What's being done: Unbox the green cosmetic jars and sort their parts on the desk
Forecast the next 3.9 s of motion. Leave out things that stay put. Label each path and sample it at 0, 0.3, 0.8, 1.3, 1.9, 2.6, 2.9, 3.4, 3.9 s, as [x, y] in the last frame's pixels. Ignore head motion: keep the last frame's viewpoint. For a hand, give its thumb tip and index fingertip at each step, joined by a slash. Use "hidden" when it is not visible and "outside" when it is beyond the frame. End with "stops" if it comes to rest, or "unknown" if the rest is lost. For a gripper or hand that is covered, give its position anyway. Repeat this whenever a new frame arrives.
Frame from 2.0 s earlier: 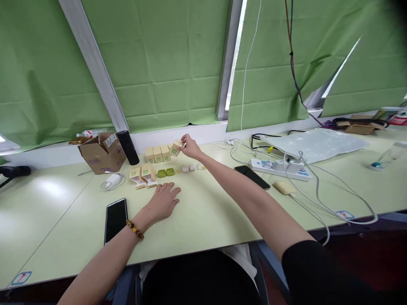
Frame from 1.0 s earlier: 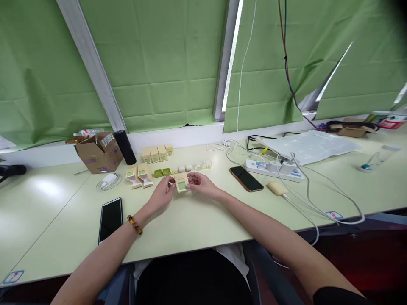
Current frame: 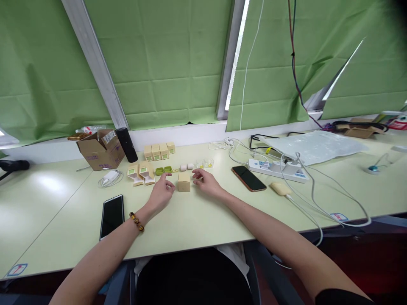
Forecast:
small beige carton with green label: [184, 182] [183, 182] [194, 176] [189, 179] [181, 183] [181, 177] [180, 177] [182, 180] [183, 184]
left hand: [174, 188]/[172, 176] [173, 187]/[173, 177] [173, 183]/[172, 176] [172, 188]/[175, 177] [184, 191]/[177, 182] [176, 184]/[178, 178] [176, 186]/[182, 180] [179, 187]/[181, 178] [180, 187]/[179, 178]
right hand: [194, 184]/[191, 174] [187, 190]/[187, 175] [200, 178]/[189, 169] [195, 181]/[191, 168] [189, 184]/[188, 171] [185, 186]/[184, 166] [187, 187]/[185, 168] [190, 186]/[189, 166] [197, 168]/[198, 161]

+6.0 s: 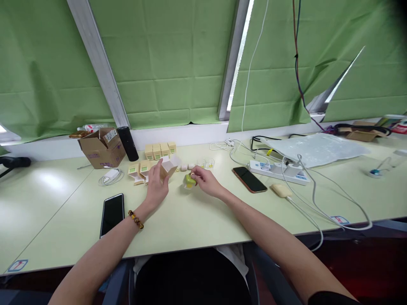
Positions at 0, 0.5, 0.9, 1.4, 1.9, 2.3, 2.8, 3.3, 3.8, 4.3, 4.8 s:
small beige carton with green label: [167, 169] [171, 167] [181, 174] [182, 171] [178, 168] [185, 170] [184, 172] [183, 173] [183, 174] [186, 172] [187, 172]
green cosmetic jar shell: [189, 180] [188, 190] stops
clear plastic jar cover with yellow sticker: [188, 185] [187, 195] stops
left hand: [168, 175]/[162, 159] [166, 169]/[166, 162] [172, 174]/[181, 170] [178, 179]/[176, 167] [171, 172]/[171, 169] [178, 181]/[177, 170] [179, 183]/[176, 172] [181, 185]/[175, 173] [181, 187]/[175, 173] [180, 190]/[175, 173] [182, 185]/[175, 171]
right hand: [190, 175]/[192, 178] [190, 176]/[187, 175] [188, 178]/[180, 176] [189, 175]/[188, 172] [189, 175]/[186, 171] [189, 174]/[186, 171] [188, 176]/[184, 171] [185, 181]/[185, 172] [185, 182]/[184, 174] [189, 176]/[186, 172] [187, 180]/[185, 173]

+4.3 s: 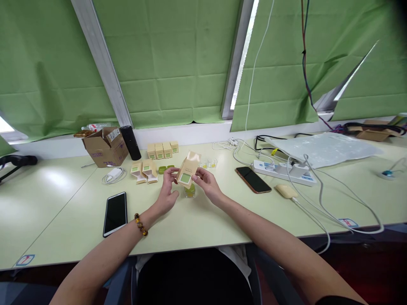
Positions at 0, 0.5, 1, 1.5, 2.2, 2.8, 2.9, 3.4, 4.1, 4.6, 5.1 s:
small beige carton with green label: [188, 171] [189, 172] [190, 170] [193, 168] [192, 168] [187, 173] [188, 174] [192, 175] [178, 167] [183, 180] [181, 178]
left hand: [182, 189]/[177, 172] [184, 184]/[177, 171] [181, 187]/[178, 171] [181, 187]/[189, 177] [182, 186]/[182, 179] [185, 184]/[178, 171] [187, 185]/[179, 170] [183, 182]/[178, 170] [174, 174]/[171, 176] [166, 182]/[172, 187] [168, 178]/[171, 180]
right hand: [192, 176]/[189, 172] [189, 179]/[188, 172] [197, 169]/[195, 178] [198, 169]/[196, 174] [195, 170]/[194, 173] [189, 178]/[184, 175] [191, 176]/[185, 176] [192, 174]/[189, 173] [197, 172]/[191, 171] unknown

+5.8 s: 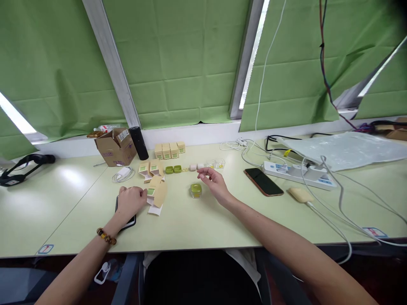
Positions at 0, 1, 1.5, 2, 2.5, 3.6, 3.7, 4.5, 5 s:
green cosmetic jar shell: [196, 189] [196, 189] [196, 189] [196, 189] [194, 187] [175, 172] [177, 174] [183, 181] [183, 181]
clear plastic jar cover with yellow sticker: [195, 194] [195, 194] [195, 194] [195, 194] [195, 192] [192, 180] [195, 177] [204, 166] [206, 162]
white inner jar pot: hidden hidden hidden hidden hidden [180, 173] [182, 176] [187, 183] [188, 183]
left hand: [145, 189]/[141, 202] [159, 190]/[152, 187] [159, 190]/[153, 185] [166, 184]/[163, 176] [195, 194]/[195, 187] [171, 165]/[171, 172] [174, 167]/[174, 173] [180, 175]/[180, 180] [181, 174]/[180, 180]
right hand: [200, 174]/[198, 173] [199, 175]/[197, 174] [199, 177]/[197, 174] [203, 192]/[196, 179] [196, 199]/[195, 188] [193, 183]/[192, 174] [198, 177]/[196, 168] [205, 169]/[206, 167] [208, 169]/[203, 169]

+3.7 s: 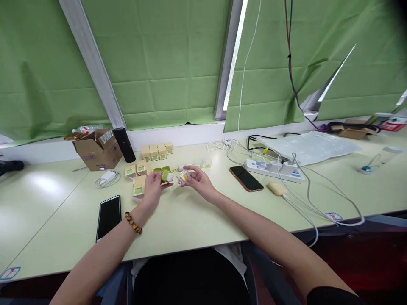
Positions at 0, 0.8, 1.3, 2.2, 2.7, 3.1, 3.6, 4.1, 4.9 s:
green cosmetic jar shell: [165, 176] [171, 182] stops
clear plastic jar cover with yellow sticker: [183, 178] [191, 167] [193, 163] [194, 161] [201, 146] [204, 151] [205, 158] stops
white inner jar pot: [170, 177] [176, 184] stops
left hand: [162, 169]/[162, 175] [169, 176]/[169, 181] stops
right hand: [186, 178]/[184, 169] [192, 169]/[194, 168] [195, 170]/[191, 169] [198, 167]/[196, 170] [203, 148]/[202, 151] [206, 153]/[205, 153] [207, 155]/[207, 157] [205, 151]/[208, 158] [206, 152]/[206, 158]

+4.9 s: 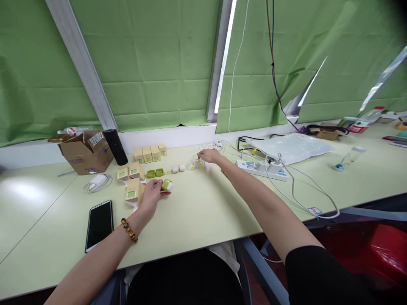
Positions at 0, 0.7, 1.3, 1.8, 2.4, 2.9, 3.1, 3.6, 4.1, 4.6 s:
green cosmetic jar shell: [165, 185] [160, 181] [170, 177] [171, 176] [168, 180] [167, 180] [167, 181] [166, 181] [168, 181] [171, 180]
white inner jar pot: [170, 186] [167, 180] [175, 178] [172, 179] [173, 181] [172, 182] [172, 182] [171, 181] [173, 178] [179, 169]
left hand: [162, 178]/[162, 184] [158, 176]/[157, 180] [169, 182]/[164, 171] [168, 180]/[169, 172] [169, 182]/[169, 172] [169, 184]/[170, 174] [168, 184]/[169, 174] [167, 184]/[169, 175] [174, 185]/[171, 173] [173, 184]/[170, 176]
right hand: [199, 154]/[199, 159] [168, 184]/[171, 177] [176, 182]/[173, 175] [175, 185]/[173, 172] [175, 184]/[170, 176] [174, 184]/[167, 177] [175, 183]/[167, 176] [174, 183]/[167, 177] [175, 182]/[172, 173] [181, 173]/[180, 167]

